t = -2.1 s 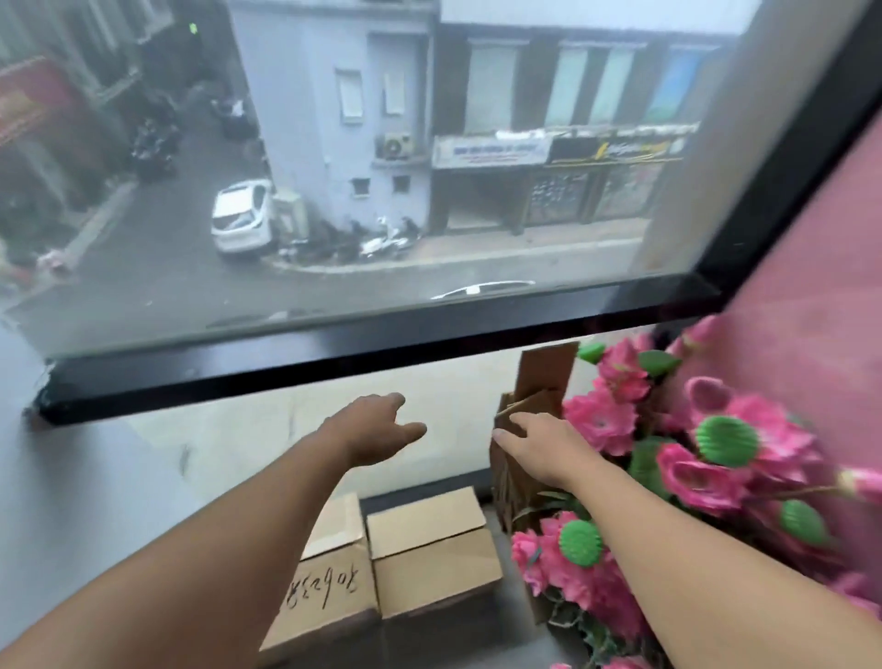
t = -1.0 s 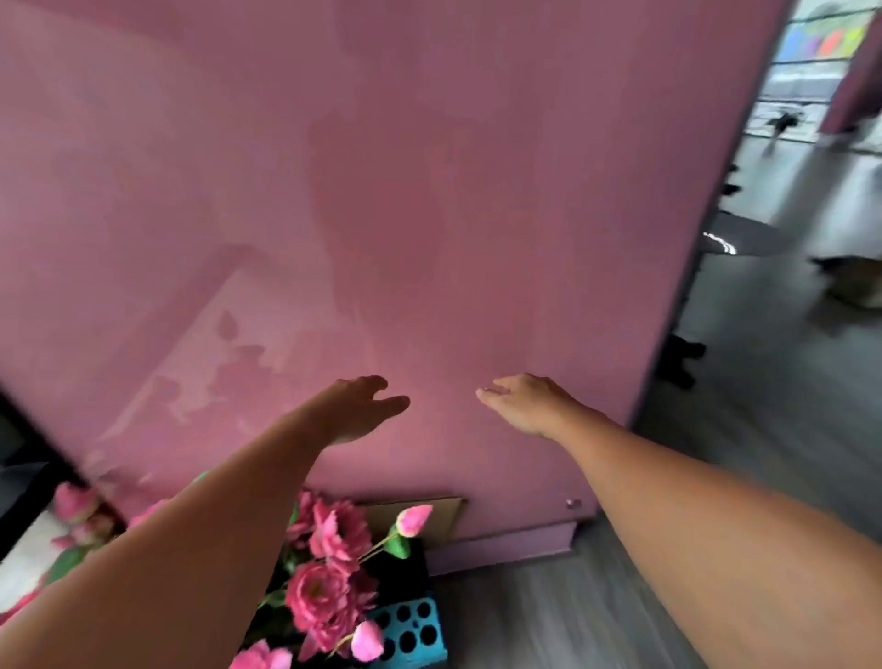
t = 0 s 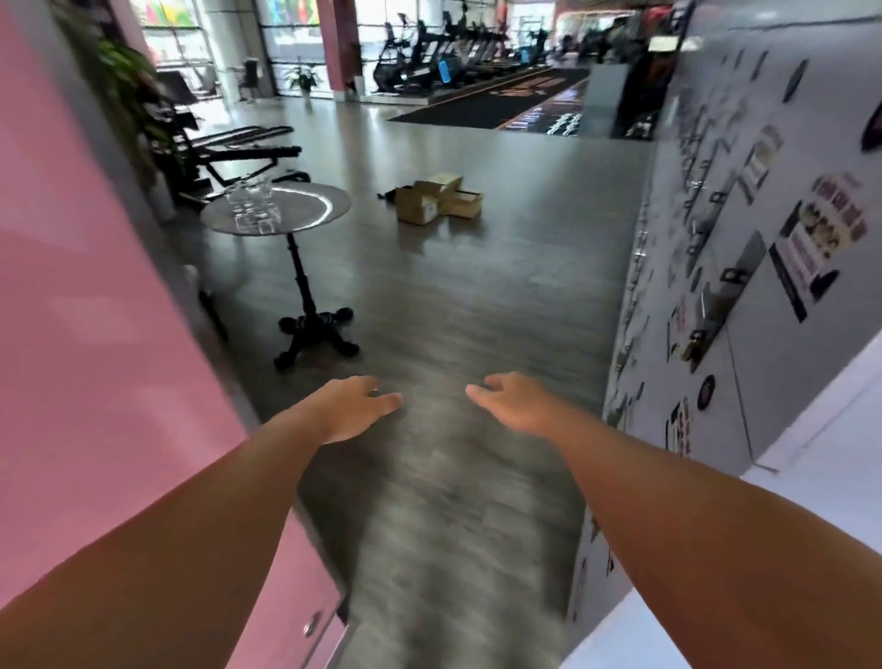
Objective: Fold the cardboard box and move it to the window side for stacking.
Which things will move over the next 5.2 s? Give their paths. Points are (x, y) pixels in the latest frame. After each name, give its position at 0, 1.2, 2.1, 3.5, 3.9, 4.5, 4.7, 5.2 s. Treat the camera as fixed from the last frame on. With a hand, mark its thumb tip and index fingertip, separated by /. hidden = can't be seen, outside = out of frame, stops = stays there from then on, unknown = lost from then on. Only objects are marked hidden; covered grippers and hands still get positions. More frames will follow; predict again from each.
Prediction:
left hand: (402, 388)/(378, 378) (474, 202)/(466, 208) (496, 149)/(488, 154) (520, 111)/(514, 118) (513, 107)/(508, 112) (501, 113)/(492, 118) (495, 118)/(485, 125) (485, 151)/(478, 158)
right hand: (466, 383)/(484, 389) (510, 199)/(522, 206) (526, 143)/(534, 150) (535, 109)/(538, 113) (527, 105)/(529, 109) (509, 108)/(507, 113) (501, 115)/(499, 119) (489, 149)/(486, 154)

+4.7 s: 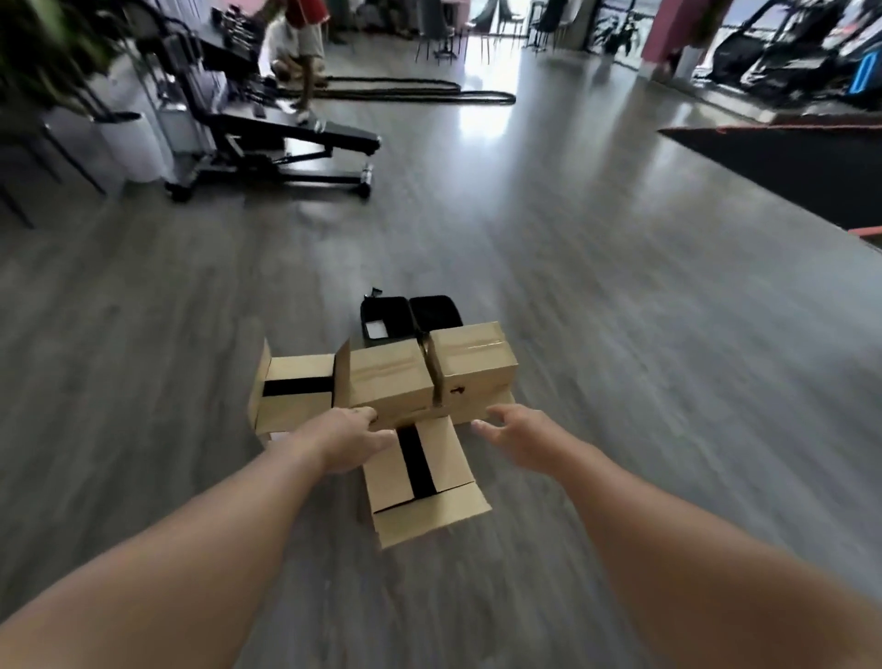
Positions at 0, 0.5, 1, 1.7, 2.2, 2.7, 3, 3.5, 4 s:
brown PICO cardboard box with torn label patch: (420, 476) (420, 476) (420, 476) (429, 460) (499, 461) (507, 471) (507, 468) (503, 470) (503, 455)
left hand: (395, 429)/(373, 410) (396, 461)/(378, 453) (395, 482)/(378, 473) (415, 476)/(402, 456) (483, 481)/(472, 455) (494, 490)/(481, 454) (492, 489)/(480, 452) (491, 489)/(479, 448) (505, 486)/(510, 473)
right hand: (470, 420)/(489, 408) (450, 447)/(460, 436) (441, 464)/(446, 450) (462, 463)/(467, 451) (526, 469)/(534, 457) (525, 457)/(538, 437) (521, 444)/(535, 423) (517, 446)/(534, 422) (514, 474)/(516, 446)

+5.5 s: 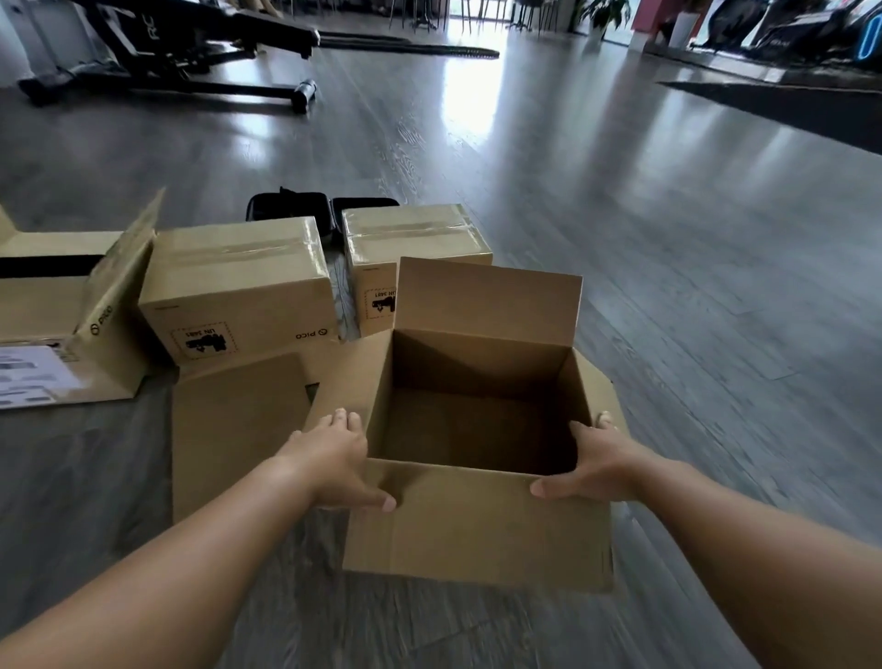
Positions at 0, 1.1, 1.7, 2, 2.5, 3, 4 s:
brown PICO cardboard box with torn label patch: (475, 421) (542, 374) stops
flat brown cardboard sheets: (234, 430) (234, 430) (231, 439) (229, 439) (224, 451) (177, 417) (314, 327)
left hand: (400, 498)/(357, 406) (204, 480)/(169, 447) (184, 522)/(175, 503) (194, 518)/(190, 510) (165, 535)/(168, 526) (99, 504)/(110, 485) (305, 422)/(267, 370)
right hand: (529, 482)/(568, 424) (248, 459)/(263, 414) (281, 482)/(301, 452) (284, 479)/(301, 462) (283, 476)/(298, 465) (245, 443)/(263, 438) (394, 328)/(416, 328)

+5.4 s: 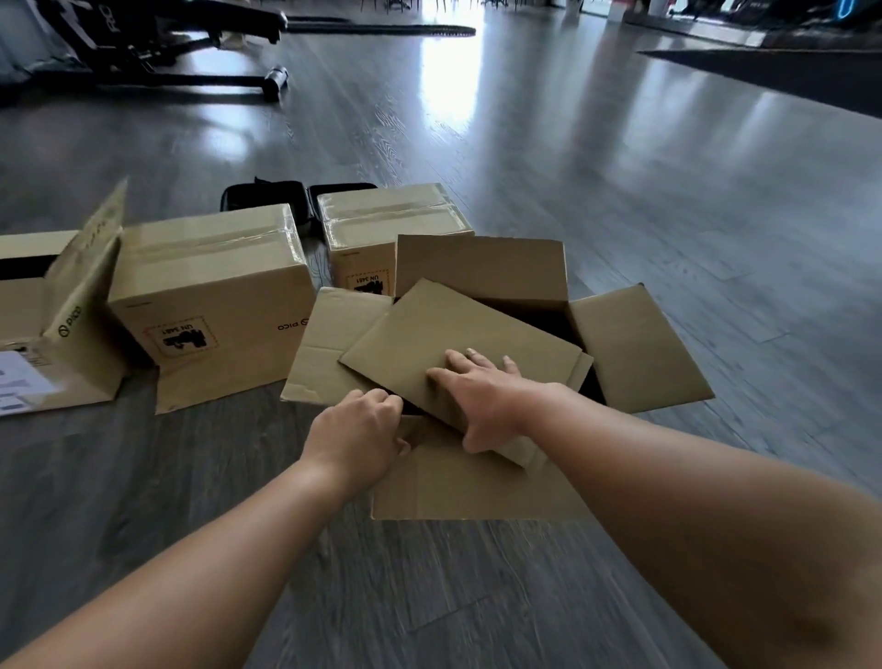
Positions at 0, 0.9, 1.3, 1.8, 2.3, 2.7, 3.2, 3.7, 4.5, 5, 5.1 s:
brown PICO cardboard box with torn label patch: (499, 393) (427, 382) (400, 390) (402, 380) (407, 375) (390, 378) (394, 377) (403, 371) (408, 371) stops
flat brown cardboard sheets: (458, 356) (347, 408) (347, 408) (347, 408) hidden hidden hidden hidden hidden hidden hidden
left hand: (409, 434)/(394, 422) (332, 435)/(324, 425) (265, 443)/(251, 446) (235, 428)/(227, 436) (224, 444)/(271, 407) (224, 447)/(273, 409) (205, 448)/(269, 406) (210, 440)/(262, 402) (288, 399)/(292, 366) (313, 401)/(300, 365) (313, 400)/(300, 364)
right hand: (472, 436)/(435, 369) (433, 442)/(429, 397) (373, 464)/(387, 419) (428, 431)/(453, 399) (489, 393)/(510, 353) (397, 388)/(410, 358) (481, 432)/(441, 412) (469, 441)/(457, 394) (438, 382)/(454, 360) (424, 343)/(457, 304) (424, 342)/(457, 296)

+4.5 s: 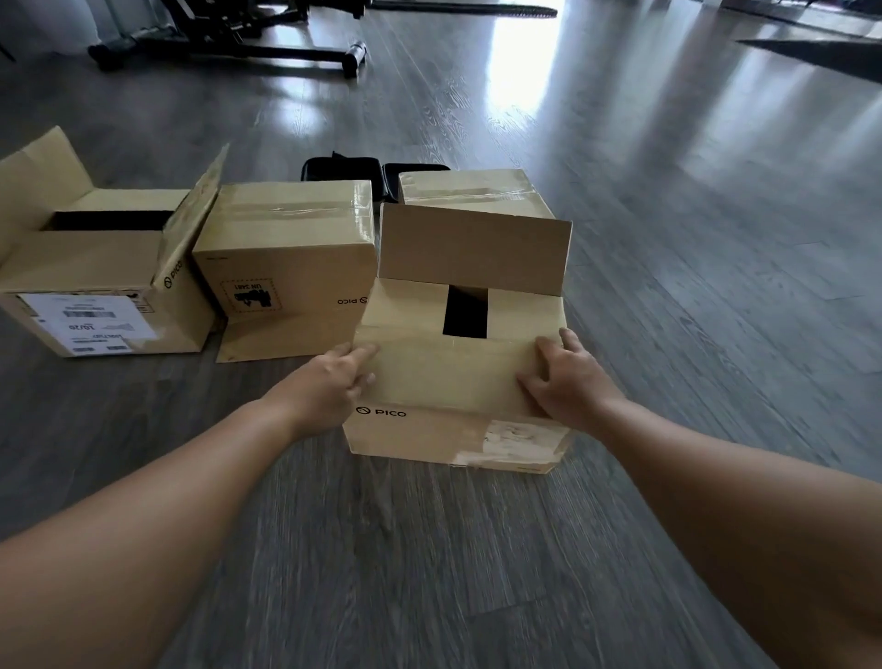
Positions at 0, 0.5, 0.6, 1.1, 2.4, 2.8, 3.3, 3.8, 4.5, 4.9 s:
brown PICO cardboard box with torn label patch: (463, 359) (466, 351) (469, 351) (471, 356) (434, 379) (368, 337) outside hidden hidden hidden
left hand: (372, 372)/(376, 340) (393, 377)/(381, 340) (393, 376)/(381, 339) (392, 379)/(388, 359) (376, 366)/(349, 330) (303, 330)/(268, 289) outside unknown
right hand: (518, 374)/(534, 353) (503, 332)/(538, 296) (502, 331)/(538, 288) (531, 311)/(567, 265) (489, 356)/(507, 340) (430, 306)/(450, 297) outside unknown

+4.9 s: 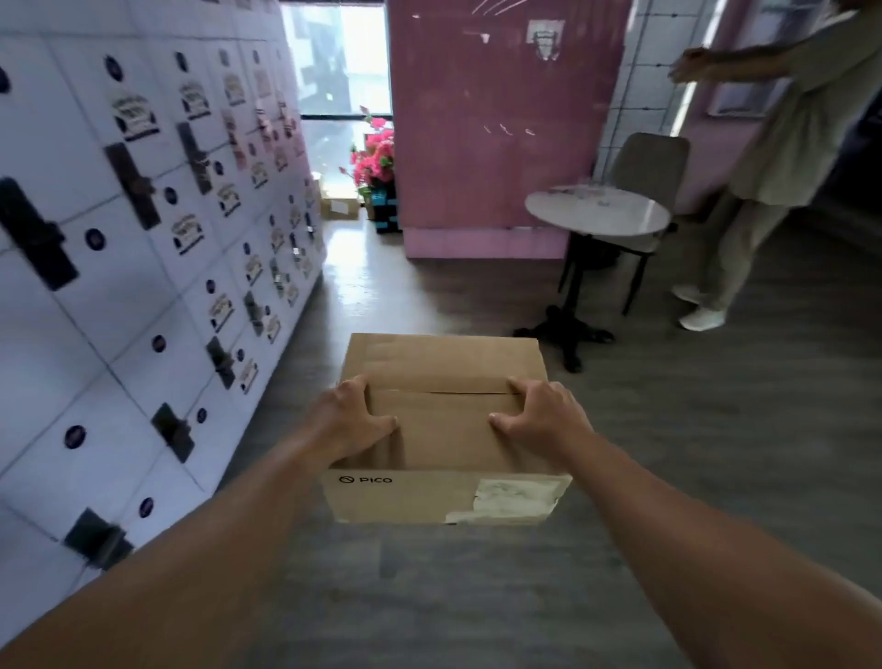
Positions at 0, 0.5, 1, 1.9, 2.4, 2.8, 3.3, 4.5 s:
brown PICO cardboard box with torn label patch: (445, 428) (376, 291) (372, 230) (353, 164) (357, 154) (353, 146) (341, 131) (320, 121)
left hand: (395, 411)/(374, 390) (345, 285)/(328, 278) (350, 220)/(336, 216) (339, 159)/(330, 157) (345, 149)/(337, 148) (341, 140)/(333, 140) (331, 128)/(324, 129) (311, 118)/(306, 119)
right hand: (483, 408)/(505, 375) (401, 280)/(415, 269) (391, 217)/(402, 209) (367, 159)/(374, 157) (368, 148)/(375, 147) (362, 139)/(367, 139) (350, 127)/(355, 127) (332, 119)/(333, 120)

